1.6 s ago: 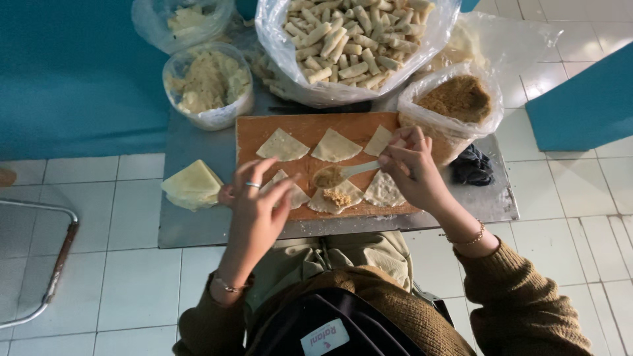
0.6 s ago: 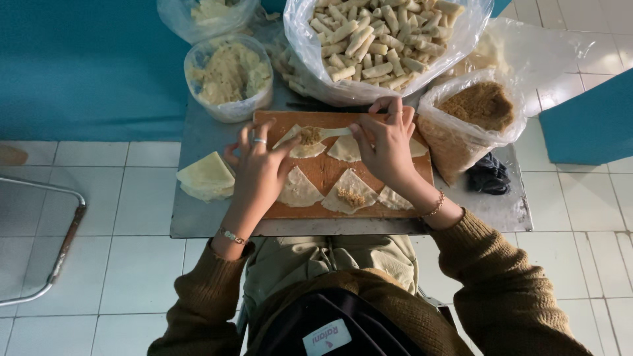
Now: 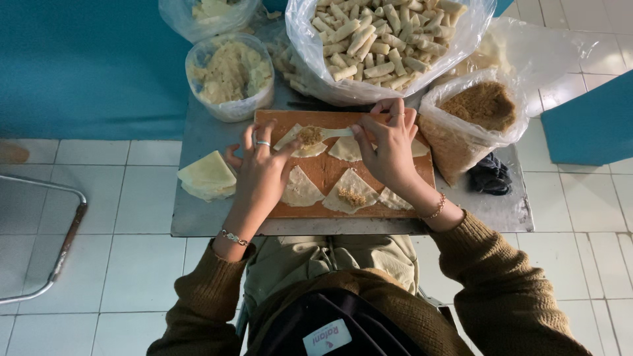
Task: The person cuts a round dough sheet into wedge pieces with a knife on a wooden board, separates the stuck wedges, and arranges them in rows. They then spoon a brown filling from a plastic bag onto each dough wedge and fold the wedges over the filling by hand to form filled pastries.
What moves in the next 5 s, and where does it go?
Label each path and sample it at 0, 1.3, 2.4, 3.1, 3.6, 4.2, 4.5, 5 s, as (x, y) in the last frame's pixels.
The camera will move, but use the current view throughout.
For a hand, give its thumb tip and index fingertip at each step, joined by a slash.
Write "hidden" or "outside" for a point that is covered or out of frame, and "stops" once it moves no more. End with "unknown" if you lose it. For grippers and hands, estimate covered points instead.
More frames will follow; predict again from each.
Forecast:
pale plastic spoon: (327, 133) (340, 126) (370, 138) (376, 139) (376, 138) (381, 135) (416, 137) (429, 144)
left hand: (287, 165)/(298, 145) (286, 162)/(298, 146) (331, 158)/(356, 148) (322, 155)/(351, 141) (328, 158)/(348, 143) (333, 160)/(348, 146) (364, 156)/(389, 145) (391, 151)/(421, 142)
right hand: (355, 130)/(358, 130) (377, 126)/(379, 127) (404, 137)/(407, 134) (407, 138)/(410, 136) (407, 138)/(411, 135) (414, 136)/(418, 137) (452, 142)/(455, 139) (460, 149)/(463, 146)

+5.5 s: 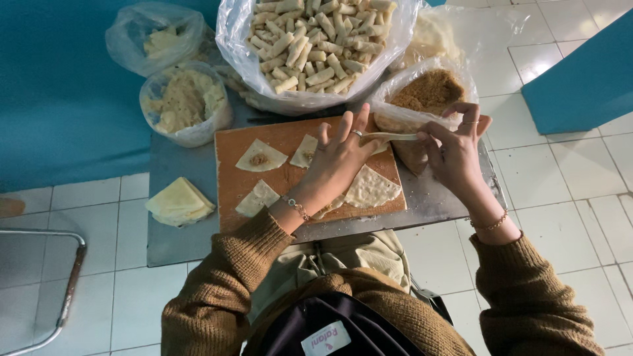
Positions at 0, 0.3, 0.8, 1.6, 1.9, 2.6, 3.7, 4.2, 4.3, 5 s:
pale plastic spoon: (390, 136) (391, 134) (400, 132) (395, 189) (396, 190) (425, 111) (397, 188) (413, 168) (444, 141) (433, 99)
left hand: (356, 153)/(377, 141) (345, 154)/(362, 144) (337, 156)/(356, 141) (356, 154)/(351, 153) (353, 142)/(358, 141) (347, 141)/(362, 136) (336, 172)/(348, 168) (340, 164)/(354, 158) (337, 162)/(346, 152) (242, 186)/(246, 177)
right hand: (423, 137)/(423, 134) (423, 133)/(424, 129) (435, 134)/(433, 132) (429, 194)/(431, 196) (426, 203)/(429, 199) (445, 111)/(447, 115) (427, 201)/(429, 199) (452, 176)/(451, 183) (478, 154)/(480, 161) (468, 98)/(470, 98)

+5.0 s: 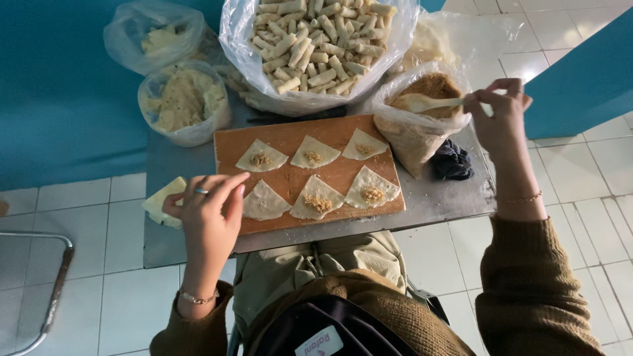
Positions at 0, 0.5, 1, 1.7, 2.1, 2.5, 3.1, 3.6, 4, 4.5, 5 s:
pale plastic spoon: (431, 103) (361, 154) (284, 201) (324, 173) (438, 94) (423, 110) stops
left hand: (243, 186)/(247, 177) (231, 204)/(236, 194) (239, 211)/(241, 199) (245, 213)/(246, 202) (296, 214)/(284, 209) (303, 214)/(294, 211) (315, 205)/(316, 192) (321, 215)/(326, 190) (323, 219)/(320, 199) (316, 209)/(317, 201) (315, 197)/(315, 196)
right hand: (465, 102)/(466, 102) (402, 151)/(401, 140) (318, 206)/(314, 204) (365, 176)/(363, 174) (476, 117)/(476, 121) (347, 206)/(354, 190) (339, 202)/(338, 188) (336, 198)/(332, 176) (334, 207)/(333, 182) (332, 209)/(324, 181) (323, 201)/(324, 195)

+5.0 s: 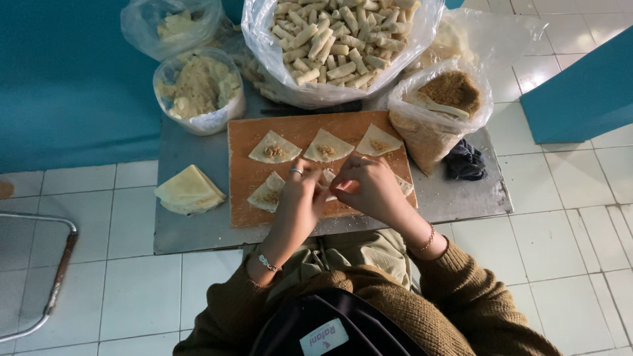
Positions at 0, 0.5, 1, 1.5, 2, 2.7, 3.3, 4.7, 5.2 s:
dough wedge with filling: (328, 184) (329, 183) (327, 181) (326, 178) (321, 174) (316, 167) hidden hidden hidden
left hand: (326, 192)/(326, 190) (328, 199)/(323, 191) (321, 198)/(324, 187) (327, 186)/(319, 182) (310, 181)/(314, 167) (254, 186)/(253, 178) (254, 199)/(243, 194) (278, 206)/(282, 178) (269, 205)/(275, 195)
right hand: (334, 196)/(335, 190) (339, 198)/(336, 189) (334, 190)/(330, 186) (332, 189)/(329, 179) (337, 189)/(322, 164) (320, 176)/(316, 161) (305, 196)/(308, 181) (290, 199)/(282, 172) (285, 215)/(279, 178)

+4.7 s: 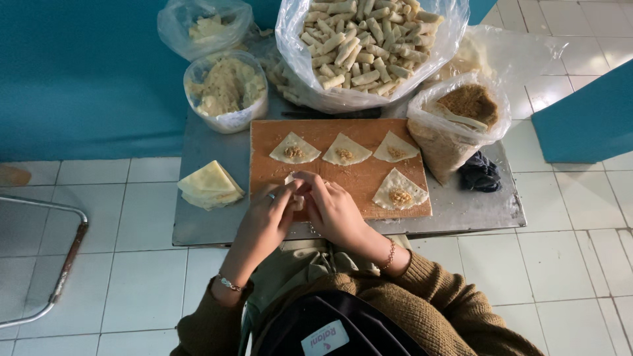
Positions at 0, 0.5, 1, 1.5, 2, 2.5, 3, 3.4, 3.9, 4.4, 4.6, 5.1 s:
dough wedge with filling: (295, 194) (292, 194) (290, 187) (292, 186) (293, 182) (293, 181) (292, 180) (294, 176) (289, 172) hidden hidden hidden
left hand: (294, 206)/(300, 179) (285, 205)/(291, 196) (289, 195)/(288, 189) (289, 202)/(284, 190) (289, 195)/(287, 183) (287, 192)/(290, 180) (288, 184)/(288, 177) (285, 185)/(285, 179) (267, 167)/(268, 159) (267, 154)/(262, 147) (274, 154)/(265, 154) (281, 148)/(278, 149)
right hand: (306, 200)/(301, 173) (300, 215)/(297, 179) (298, 197)/(298, 190) (304, 198)/(296, 188) (299, 194)/(296, 189) (299, 191)/(295, 180) (296, 189)/(298, 181) (308, 189)/(295, 173) (300, 179)/(291, 168) (351, 118)/(351, 99) (324, 148)/(326, 144) (316, 151)/(319, 147)

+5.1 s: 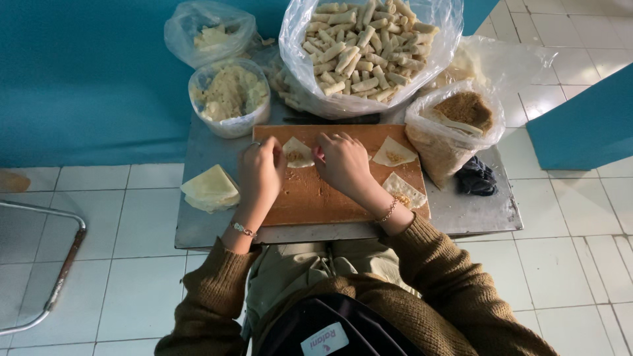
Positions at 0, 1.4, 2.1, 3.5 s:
right hand: (316, 155)/(319, 152) (295, 168)/(298, 134) (298, 146)/(295, 144) (304, 146)/(298, 141)

